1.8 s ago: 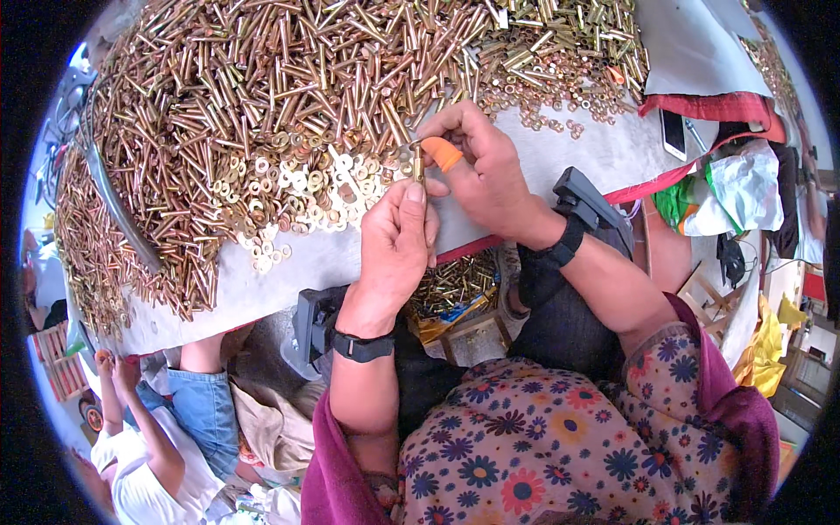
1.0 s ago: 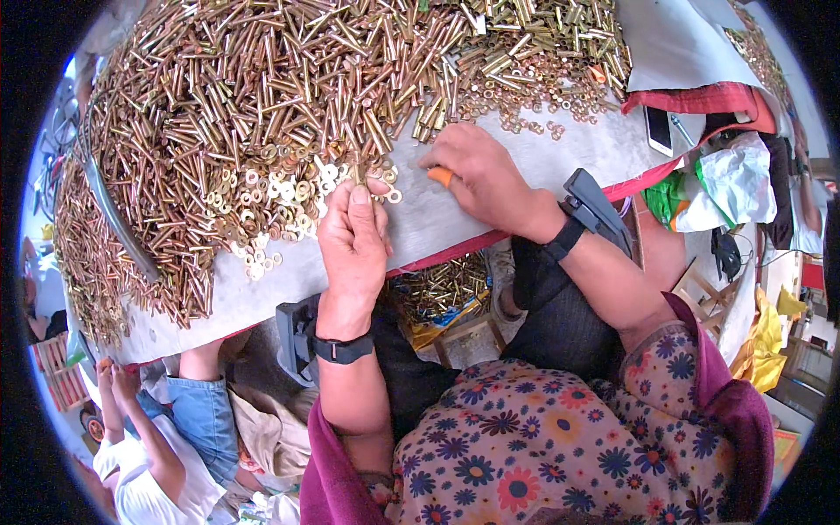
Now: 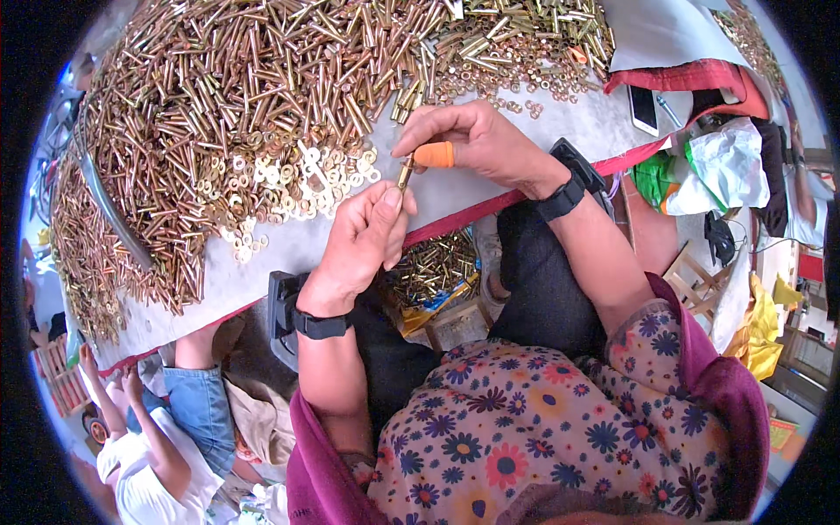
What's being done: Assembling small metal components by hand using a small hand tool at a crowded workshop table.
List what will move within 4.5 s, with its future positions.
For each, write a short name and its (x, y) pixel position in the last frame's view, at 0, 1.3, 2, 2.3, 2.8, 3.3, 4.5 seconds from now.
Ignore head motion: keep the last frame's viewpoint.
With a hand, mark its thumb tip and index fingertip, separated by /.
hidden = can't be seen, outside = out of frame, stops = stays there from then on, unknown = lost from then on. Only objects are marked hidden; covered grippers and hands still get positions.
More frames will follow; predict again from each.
brass sleeve anchor bolt: (406, 172) (381, 185) (372, 163) (375, 162) (382, 167) (381, 168) (361, 157)
left hand: (394, 187)/(412, 212) (382, 201)/(392, 217) (375, 182)/(388, 197) (375, 182)/(383, 196) (381, 186)/(390, 206) (380, 187)/(381, 200) (361, 176)/(370, 186)
right hand: (420, 162)/(400, 155) (387, 170)/(381, 164) (383, 146)/(366, 143) (385, 148)/(369, 141) (393, 156)/(378, 141) (393, 157)/(380, 146) (375, 147)/(350, 141)

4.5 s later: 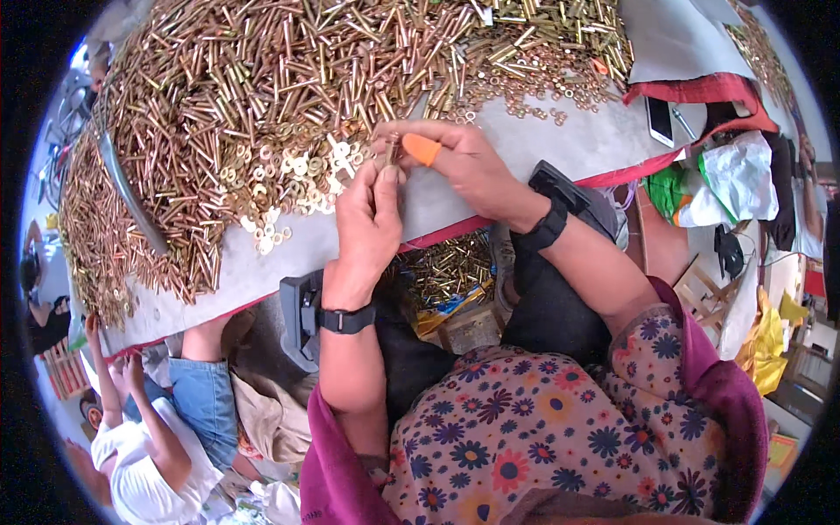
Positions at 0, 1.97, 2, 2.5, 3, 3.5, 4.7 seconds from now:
handful of brass bolts: hidden (374, 111) (374, 110) (376, 130) (388, 125) (392, 126) (394, 136)
left hand: (390, 171)/(399, 182) (373, 127)/(360, 101) (377, 125)/(364, 97) (378, 136)/(365, 113) (382, 130)/(383, 114) (389, 135)/(403, 129) (387, 131)/(394, 124)
right hand: (408, 143)/(382, 136) (398, 131)/(388, 108) (398, 130)/(389, 106) (389, 140)/(382, 122) (401, 126)/(392, 119) (405, 130)/(392, 113) (401, 135)/(394, 115)

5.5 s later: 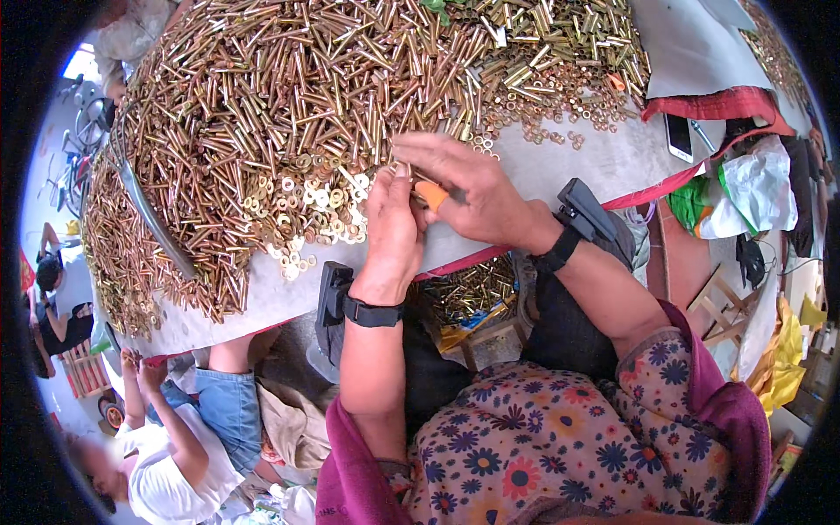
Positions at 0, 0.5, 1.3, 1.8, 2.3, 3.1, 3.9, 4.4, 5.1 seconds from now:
handful of brass bolts: (415, 184) (419, 197) (391, 187) (388, 193) (438, 190) (445, 167) (435, 165) (445, 183) (451, 181)
left hand: (393, 165)/(414, 167) (396, 161)/(424, 165) (357, 161)/(387, 161) (357, 168)/(389, 173) (428, 177)/(449, 184) (447, 167)/(445, 144) (445, 169)/(446, 149) (460, 179)/(470, 179) (464, 180)/(474, 178)
right hand: (434, 186)/(405, 153) (435, 182)/(400, 141) (425, 191)/(414, 164) (440, 155)/(439, 121) (444, 171)/(431, 141) (475, 119)/(409, 134) (469, 127)/(445, 117) (446, 167)/(432, 166) (449, 169)/(439, 166)

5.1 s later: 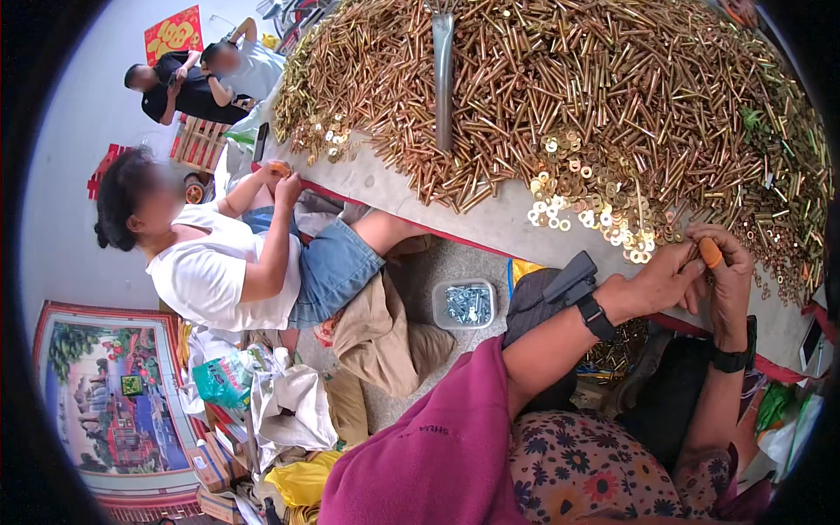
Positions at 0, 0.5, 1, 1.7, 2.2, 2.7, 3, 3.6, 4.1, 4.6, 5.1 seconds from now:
handful of brass bolts: (696, 255) (694, 242) (691, 242) (693, 241) (694, 238) (693, 236) (693, 236) (683, 221) (683, 215) (662, 195) (652, 208)
left hand: (702, 261)/(705, 265) (698, 251)/(697, 260) (698, 251)/(703, 255) (697, 244)/(704, 241) (698, 246)/(703, 246) (698, 246)/(702, 245) (697, 246)/(705, 238) (694, 239)/(696, 242) (688, 224)/(693, 226) (670, 205)/(673, 218) (664, 209)/(665, 221)
right hand: (704, 247)/(698, 239) (709, 238)/(699, 228) (707, 240)/(699, 232) (706, 239)/(701, 227) (706, 239)/(700, 232) (705, 237)/(699, 228) (704, 236)/(698, 228) (718, 221)/(710, 203) (692, 199)/(706, 157) (679, 204)/(690, 171) (714, 191)/(722, 165)

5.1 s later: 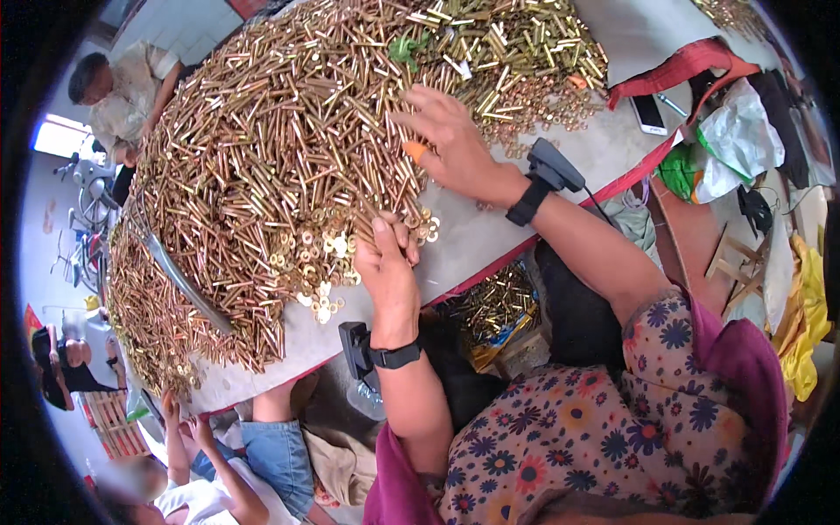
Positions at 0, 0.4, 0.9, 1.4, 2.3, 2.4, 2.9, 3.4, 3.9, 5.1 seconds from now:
handful of brass bolts: (371, 226) (376, 220) (389, 219) (389, 221) (393, 220) (393, 218) (396, 218) (399, 216) (404, 222) (428, 209)
crumpled green scrap: (407, 50) (407, 50) (402, 50) (397, 52) outside outside (488, 28) hidden hidden hidden
left hand: (379, 217)/(394, 218) (382, 217)/(400, 221) (396, 214)/(414, 218) (396, 216)/(410, 220) (397, 217)/(413, 220) (398, 215)/(413, 218) (401, 213)/(416, 219) (407, 215)/(421, 218) (414, 218)/(427, 223) (436, 211)/(449, 219)
right hand: (415, 143)/(400, 117) (449, 65)/(445, 35) (416, 48)/(405, 32) (412, 55)/(400, 36) outside outside (505, 18)/(478, 13) (511, 23)/(502, 17) (430, 27)/outside (386, 118)/(378, 81)

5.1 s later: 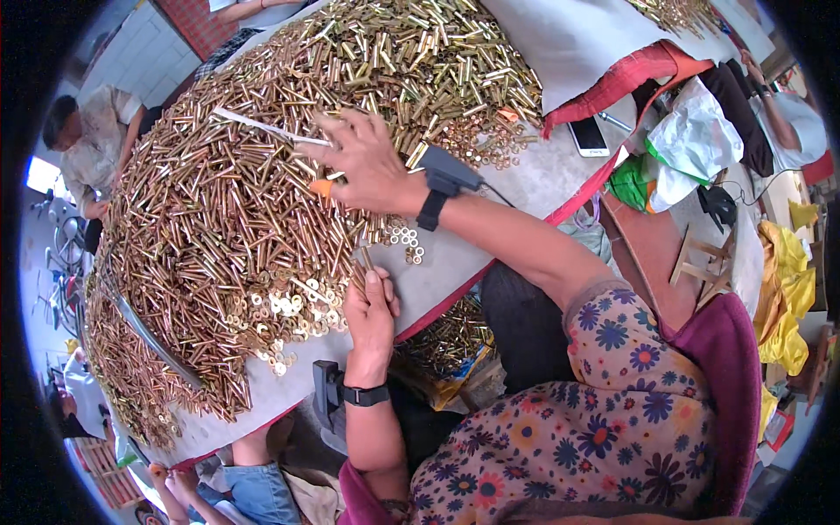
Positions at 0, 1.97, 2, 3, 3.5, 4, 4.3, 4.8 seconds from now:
handful of brass bolts: (364, 268) (388, 263) (386, 263) stops
long white strip: (272, 129) (254, 165) stops
spare orange finger cot: (507, 114) hidden hidden hidden hidden (454, 105) (412, 102) (412, 102)
left hand: (371, 270)/(385, 275) (397, 265)/(409, 270) (396, 265)/(408, 270) (388, 267)/(400, 273) stops
right hand: (316, 183)/(306, 148) (313, 155)/(314, 132) (311, 159)/(310, 136) (483, 124)/(503, 89) (473, 104)/(502, 84) (382, 102)/(401, 75) (326, 113)/(338, 81) (301, 129)/(297, 96)

